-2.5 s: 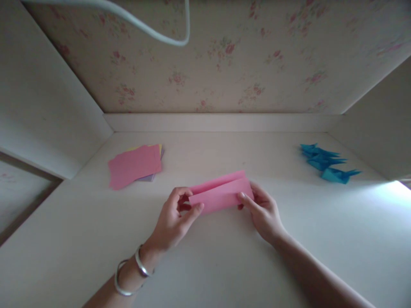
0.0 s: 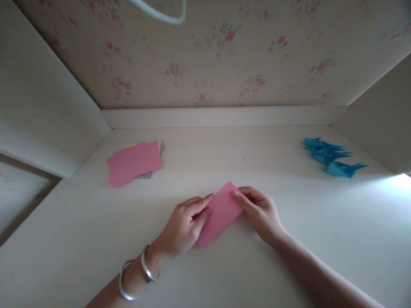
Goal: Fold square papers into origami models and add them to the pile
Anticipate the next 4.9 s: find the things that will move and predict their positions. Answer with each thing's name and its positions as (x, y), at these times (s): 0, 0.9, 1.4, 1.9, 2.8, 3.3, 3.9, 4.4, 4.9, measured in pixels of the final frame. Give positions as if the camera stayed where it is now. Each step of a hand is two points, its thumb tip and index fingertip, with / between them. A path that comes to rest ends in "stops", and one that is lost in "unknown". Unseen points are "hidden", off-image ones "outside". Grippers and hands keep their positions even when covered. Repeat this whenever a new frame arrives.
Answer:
pink folded origami paper: (220, 213) (216, 208) (218, 207) (224, 213) (219, 205) (214, 198) (215, 197) (213, 197) (209, 194)
left hand: (210, 209)/(218, 196) (205, 204)/(211, 190) (207, 205)/(212, 191) (211, 209)/(217, 199) (206, 204)/(208, 192) (201, 200)/(200, 187) (201, 199)/(199, 187) (199, 197)/(197, 186) (196, 196)/(194, 185)
right hand: (233, 192)/(231, 198) (235, 189)/(230, 202) (233, 191)/(227, 204) (238, 188)/(235, 203) (229, 191)/(226, 205) (225, 193)/(218, 203) (223, 200)/(222, 216) (220, 205)/(220, 219) (218, 215)/(213, 217)

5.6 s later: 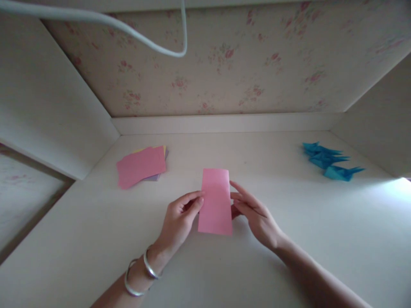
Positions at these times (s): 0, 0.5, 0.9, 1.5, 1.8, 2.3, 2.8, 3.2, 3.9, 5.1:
pink folded origami paper: (216, 201) (221, 205) (219, 205) (218, 193) (218, 195) (217, 197) (217, 200) (216, 221) (218, 221) (213, 213)
left hand: (204, 199)/(206, 194) (209, 215)/(218, 203) (211, 212)/(217, 209) (213, 208)/(214, 208) (216, 211)/(216, 217) (214, 209)/(207, 221) (213, 210)/(201, 213) (213, 213)/(215, 203) (212, 210)/(218, 202) (205, 202)/(208, 194)
right hand: (236, 201)/(227, 184) (231, 214)/(224, 202) (231, 222)/(225, 207) (230, 211)/(225, 208) (231, 202)/(226, 205) (231, 201)/(231, 202) (229, 199)/(222, 203) (222, 211)/(224, 225) (223, 206)/(226, 221) (223, 207)/(219, 221)

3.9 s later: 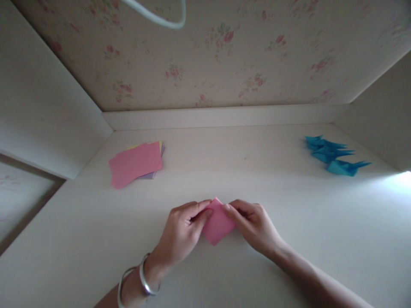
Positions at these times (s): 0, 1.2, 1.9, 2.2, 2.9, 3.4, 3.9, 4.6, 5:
pink folded origami paper: (217, 222) (212, 214) (213, 213) (214, 213) (212, 211) (215, 212) (214, 212) (214, 211) (216, 213)
left hand: (211, 210)/(217, 201) (203, 202)/(207, 193) stops
right hand: (223, 206)/(226, 221) (223, 207)/(219, 222) (223, 206)/(220, 224) (225, 204)/(221, 222) (227, 204)/(217, 221) (221, 208)/(220, 229) (214, 220)/(210, 238) (211, 236)/(213, 247) (220, 214)/(223, 238)

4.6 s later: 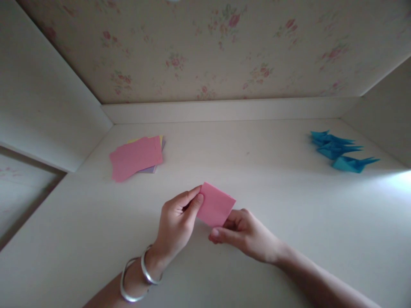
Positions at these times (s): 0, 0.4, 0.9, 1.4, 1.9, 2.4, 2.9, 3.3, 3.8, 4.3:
pink folded origami paper: (215, 205) (217, 208) (221, 193) (216, 192) (218, 192) (221, 219) (219, 218) (214, 208) (218, 208) (217, 200)
left hand: (203, 196)/(206, 186) (203, 197)/(207, 186) (218, 205)/(215, 192) (216, 204)/(214, 221) (206, 193)/(208, 197) (211, 202)/(214, 204) (218, 223)/(221, 204) (201, 204)/(209, 192) (202, 207)/(211, 205) (215, 215)/(216, 214)
right hand: (211, 230)/(213, 241) (221, 209)/(223, 233) (233, 194)/(227, 216) (232, 195)/(229, 213) (229, 205)/(221, 211) (230, 212)/(222, 204) (232, 207)/(223, 200) (236, 205)/(225, 188) (244, 221)/(224, 206) (237, 216)/(228, 211)

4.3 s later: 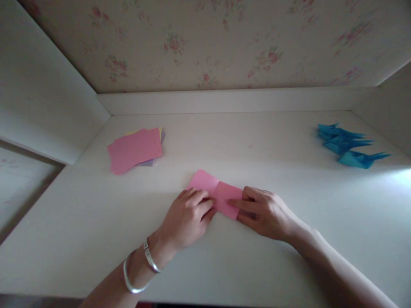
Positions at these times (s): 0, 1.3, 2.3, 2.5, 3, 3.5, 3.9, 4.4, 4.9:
pink folded origami paper: (217, 194) (215, 186) stops
left hand: (215, 209)/(216, 207) (210, 200)/(213, 202) (210, 198)/(211, 201) (207, 198)/(210, 201) (207, 198)/(209, 201) (207, 197)/(209, 201) (206, 200)/(211, 196) (211, 211)/(214, 203) (211, 210)/(214, 201)
right hand: (237, 211)/(228, 205) (231, 194)/(237, 203) (231, 193)/(239, 205) (231, 193)/(241, 205) (230, 190)/(240, 202) (230, 190)/(240, 202) (229, 190)/(240, 201) (233, 191)/(242, 203) (233, 190)/(241, 202)

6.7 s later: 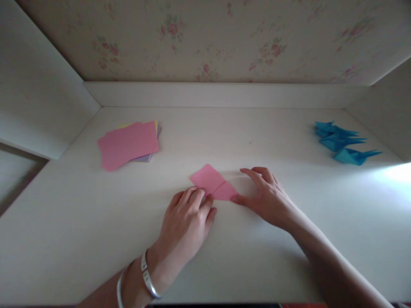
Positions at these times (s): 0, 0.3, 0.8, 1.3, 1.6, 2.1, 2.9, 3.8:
pink folded origami paper: (213, 184) (212, 184) (212, 183) (221, 190) (217, 194) (215, 190) (216, 183) (223, 183)
left hand: (212, 208)/(213, 198) (212, 208)/(213, 199) (211, 204)/(213, 200) (206, 200)/(216, 194) (209, 187)/(211, 198) (211, 191)/(215, 193) (211, 192)/(220, 198) (216, 204)/(219, 205)
right hand: (234, 195)/(241, 171) (239, 196)/(242, 173) (232, 200)/(226, 195) (246, 195)/(244, 188) (238, 213)/(234, 191) (231, 211)/(222, 207) (232, 195)/(227, 200) (239, 188)/(234, 194)

